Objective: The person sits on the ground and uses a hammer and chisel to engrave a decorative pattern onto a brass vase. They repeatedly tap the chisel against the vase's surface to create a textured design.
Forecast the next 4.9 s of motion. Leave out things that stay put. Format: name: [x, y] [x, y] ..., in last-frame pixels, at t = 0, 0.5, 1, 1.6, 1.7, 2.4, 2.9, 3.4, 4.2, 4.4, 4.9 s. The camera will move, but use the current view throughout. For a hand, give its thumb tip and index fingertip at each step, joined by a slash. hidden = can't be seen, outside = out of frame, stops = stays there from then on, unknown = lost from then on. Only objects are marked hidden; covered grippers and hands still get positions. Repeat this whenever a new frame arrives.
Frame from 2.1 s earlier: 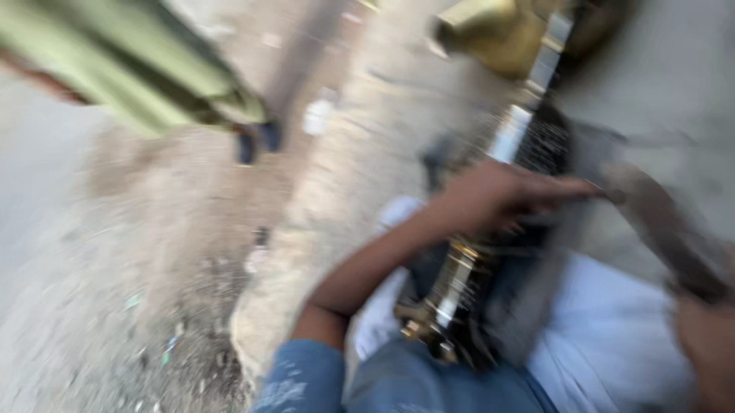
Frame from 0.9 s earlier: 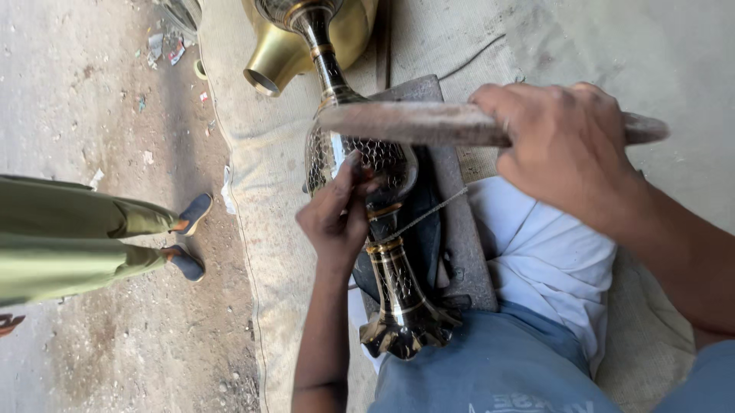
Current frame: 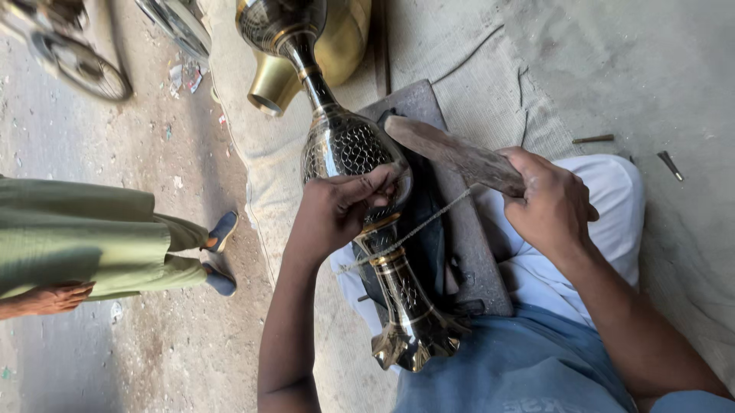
wooden mallet stick: [477, 164] [475, 174] [444, 324] [460, 272] [466, 204] [473, 126] [483, 142] [479, 171] [469, 148] [462, 136] [490, 110]
small metal chisel: [388, 184] [379, 178] [353, 283] [327, 267] [317, 231] [350, 201] [358, 194] [285, 177] [389, 159] [371, 158] [352, 160]
left hand: [371, 203]/[392, 169] [362, 199]/[375, 169] [367, 282]/[350, 260] [350, 276]/[336, 250] [344, 246]/[325, 223] [358, 196]/[341, 179] [359, 195]/[358, 167] [320, 193]/[287, 164] [375, 182]/[395, 152] [367, 179]/[375, 151] [367, 177]/[355, 150]
right hand: [511, 191]/[503, 156] [503, 206]/[504, 170] [467, 367]/[456, 315] [468, 319]/[460, 282] [465, 267]/[470, 230] [474, 121]/[449, 105] [503, 133]/[480, 118] [503, 183]/[491, 148] [476, 176]/[479, 136] [481, 153]/[476, 119] [510, 119]/[489, 106]

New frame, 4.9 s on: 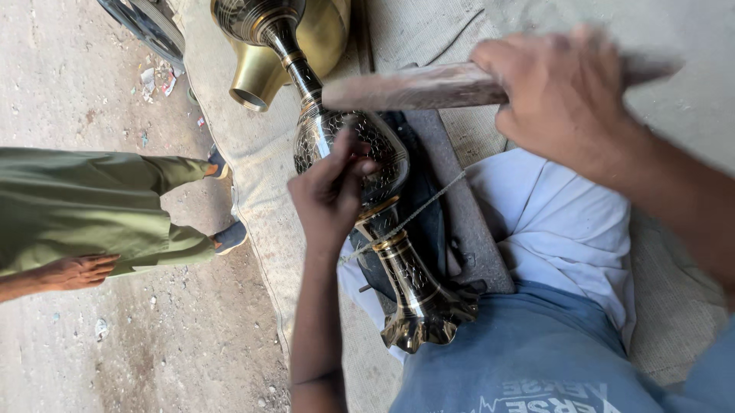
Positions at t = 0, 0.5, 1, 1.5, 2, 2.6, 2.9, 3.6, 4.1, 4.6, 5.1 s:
wooden mallet stick: [488, 83] [466, 134] [518, 182] [480, 185] [519, 127] [472, 75] [411, 108] [456, 132] [560, 157] [477, 168] [483, 100]
small metal chisel: [350, 143] [402, 149] [420, 179] [414, 183] [401, 158] [338, 157] [321, 183] [385, 154] [409, 174] [399, 169] [371, 163]
left hand: [365, 161]/[353, 132] [382, 170]/[403, 150] [398, 191]/[427, 173] [394, 190]/[425, 178] [375, 176]/[399, 154] [349, 172]/[338, 145] [341, 183]/[316, 169] [374, 178]/[388, 147] [380, 190]/[398, 180] [369, 187]/[403, 159] [350, 189]/[370, 152]
right hand: [508, 91]/[487, 79] [477, 159]/[487, 129] [473, 181]/[482, 173] [470, 181]/[476, 170] [496, 169]/[501, 145] [470, 103]/[454, 77] [454, 109]/[423, 88] [477, 164]/[477, 132] [485, 186]/[499, 166] [479, 184]/[490, 166] [490, 136]/[474, 99]

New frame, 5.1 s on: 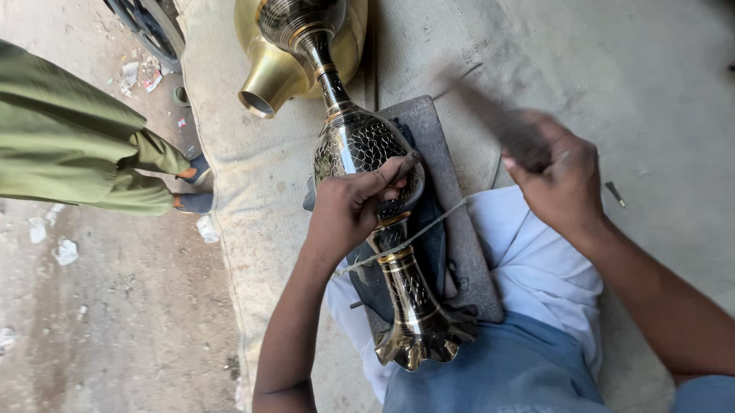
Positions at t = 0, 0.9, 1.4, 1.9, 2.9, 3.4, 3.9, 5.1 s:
wooden mallet stick: [511, 128] [466, 105] [385, 93] [490, 123] [444, 114] [408, 53] [456, 109] [422, 93]
small metal chisel: [402, 171] [332, 187] [339, 188] [376, 161] [354, 185] [322, 182] [364, 152] [336, 186]
left hand: [375, 194]/[405, 159] [353, 196]/[324, 178] [355, 194]/[328, 177] [372, 185]/[377, 163] [355, 200]/[347, 169] [350, 189]/[311, 176] [369, 180]/[366, 156] [343, 196]/[317, 173]
right hand: [511, 162]/[504, 126] [488, 112]/[464, 100] [436, 101]/[386, 92] [522, 137]/[499, 121] [470, 108]/[439, 95] [415, 85]/[398, 83] [494, 124]/[480, 110] [444, 81]/[411, 80]

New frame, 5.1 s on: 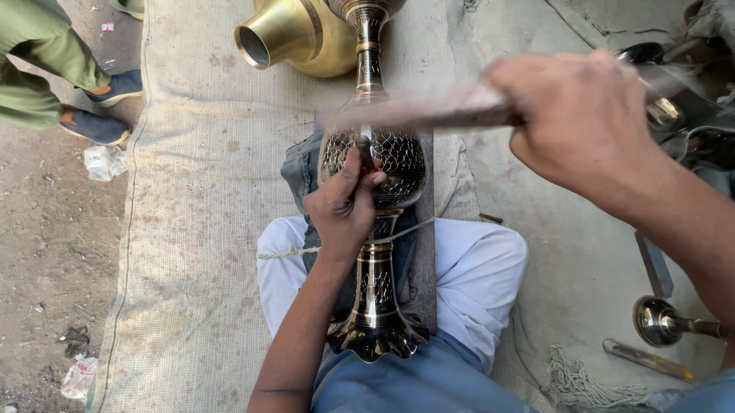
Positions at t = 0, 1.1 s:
wooden mallet stick: [500, 103] [482, 95]
small metal chisel: [366, 158] [381, 138]
left hand: [365, 171]/[358, 138] [368, 167]/[378, 129]
right hand: [526, 101]/[495, 88] [504, 121]/[498, 86]

